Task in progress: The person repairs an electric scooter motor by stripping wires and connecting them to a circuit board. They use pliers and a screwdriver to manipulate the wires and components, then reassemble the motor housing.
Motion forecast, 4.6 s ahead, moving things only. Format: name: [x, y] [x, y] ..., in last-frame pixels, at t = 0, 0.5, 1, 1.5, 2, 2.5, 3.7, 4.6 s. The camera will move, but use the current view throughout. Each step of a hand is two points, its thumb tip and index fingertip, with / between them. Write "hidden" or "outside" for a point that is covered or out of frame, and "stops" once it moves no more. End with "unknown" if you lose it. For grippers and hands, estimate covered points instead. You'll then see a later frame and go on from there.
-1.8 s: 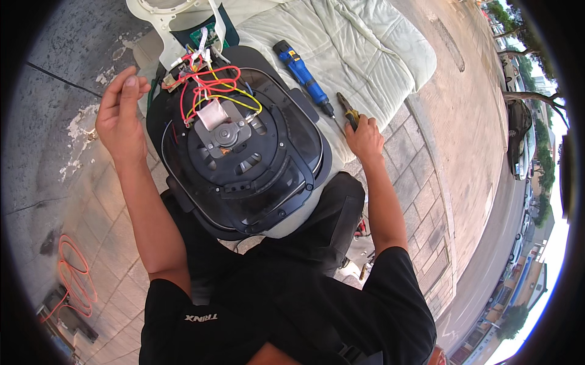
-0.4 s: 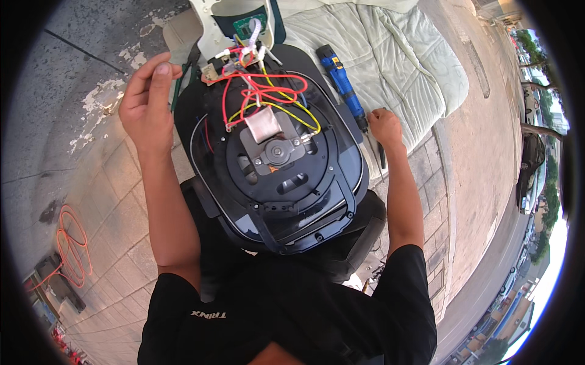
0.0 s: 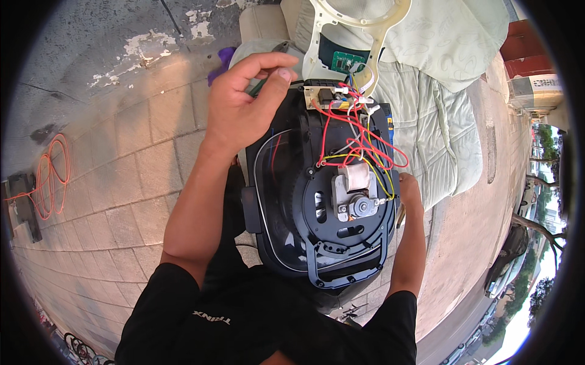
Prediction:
beige circuit board with red wires: [331, 97] [330, 97] [331, 102] [323, 109] [325, 112] [325, 111] [326, 114] [331, 114]
short thin piece of wire: hidden [418, 145] [415, 105] [349, 91] [338, 102] [382, 76] [402, 79] [385, 77]
left hand: [286, 75]/[292, 64] [298, 107]/[316, 81] [301, 122]/[312, 90] [296, 133]/[306, 96] [293, 133]/[307, 97] stops
right hand: [396, 178]/[395, 178] [422, 145]/[419, 141] [420, 105]/[410, 103] [357, 102]/[356, 89] [355, 109]/[348, 96] [378, 80]/[381, 75] [405, 80]/[405, 81] [388, 80]/[389, 76]

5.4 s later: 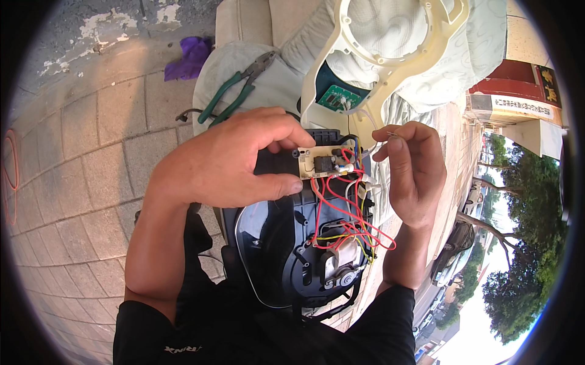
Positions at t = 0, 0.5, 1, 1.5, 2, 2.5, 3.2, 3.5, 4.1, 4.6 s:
cream plastic housing frame: [367, 60] [367, 60] [367, 60] [367, 60] [367, 60] [374, 61] [464, 100] [449, 101] [394, 57] [397, 60]
black panel with green circuit board: [339, 97] [339, 97] [339, 97] [339, 97] [339, 97] [339, 97] [411, 92] [382, 106] [353, 101] [354, 100]
short thin piece of wire: [393, 134] [383, 101] [366, 92] [360, 93] [419, 103] [389, 72] [470, 102] [454, 92] hidden hidden
left hand: [292, 183]/[306, 151] [293, 184]/[308, 151] [293, 179]/[309, 148] [294, 180]/[307, 151] [308, 149]/[306, 132] [322, 79]/[313, 77] [371, 93]/[362, 59] [352, 108]/[340, 73] [317, 78]/[313, 86] [313, 65]/[315, 77]
right hand: [397, 140]/[394, 135] [390, 106]/[389, 103] [373, 95]/[377, 98] [361, 96]/[360, 103] [419, 106]/[418, 100] [393, 78]/[393, 76] [471, 109]/[471, 101] [457, 100]/[452, 90] [404, 62]/[395, 64] [408, 74]/[399, 76]

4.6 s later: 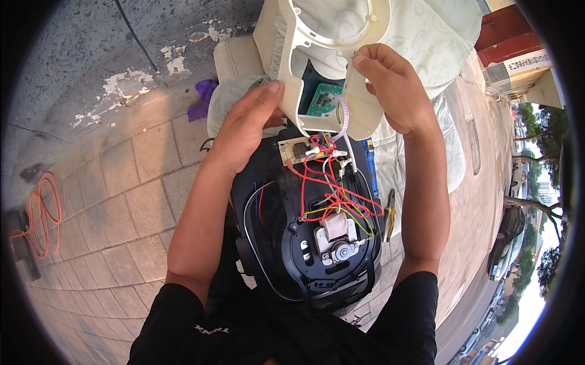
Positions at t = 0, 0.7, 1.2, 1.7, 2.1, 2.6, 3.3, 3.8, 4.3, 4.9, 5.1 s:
cream plastic housing frame: [329, 50] [335, 49] [333, 50] [330, 49] [332, 49] [334, 50] [308, 48] [316, 48] [295, 45] [303, 44] [308, 47]
black panel with green circuit board: [324, 99] [329, 99] [330, 90] [324, 90] [327, 87] [329, 89] [302, 88] [311, 93] [290, 87] [296, 91] [305, 93]
left hand: [271, 81]/[290, 90] [304, 117]/[307, 103] [299, 111]/[299, 106] [295, 109]/[296, 99] [299, 109]/[301, 98] [297, 111]/[299, 101] [286, 105]/[277, 89] [292, 104]/[284, 100] [273, 108]/[259, 91] [275, 105]/[264, 92] [284, 108]/[279, 97]
right hand: [358, 58]/[354, 63] [383, 105]/[373, 104] [372, 102]/[363, 100] [365, 111]/[368, 99] [351, 118]/[350, 100] [375, 87]/[376, 85] [346, 123]/[344, 123] [338, 124]/[340, 124] [341, 128]/[342, 127] [411, 98]/[404, 101] [363, 82]/[364, 80]

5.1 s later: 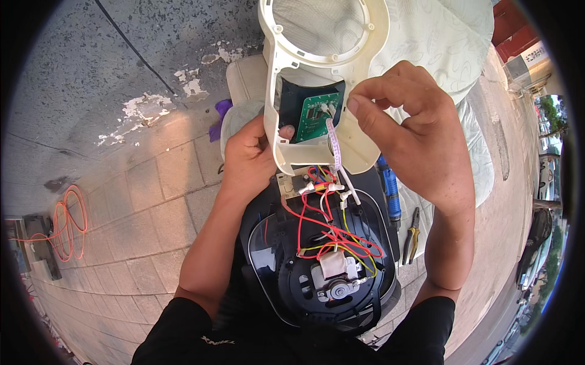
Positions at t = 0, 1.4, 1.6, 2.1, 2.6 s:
cream plastic housing frame: [313, 66] [354, 79] [351, 80] stops
black panel with green circuit board: [317, 115] [347, 122] [337, 112] stops
right hand: [368, 105]/[370, 101] [344, 130]/[358, 133] [342, 127]/[355, 130] [337, 131]/[353, 132] [338, 124]/[348, 129]

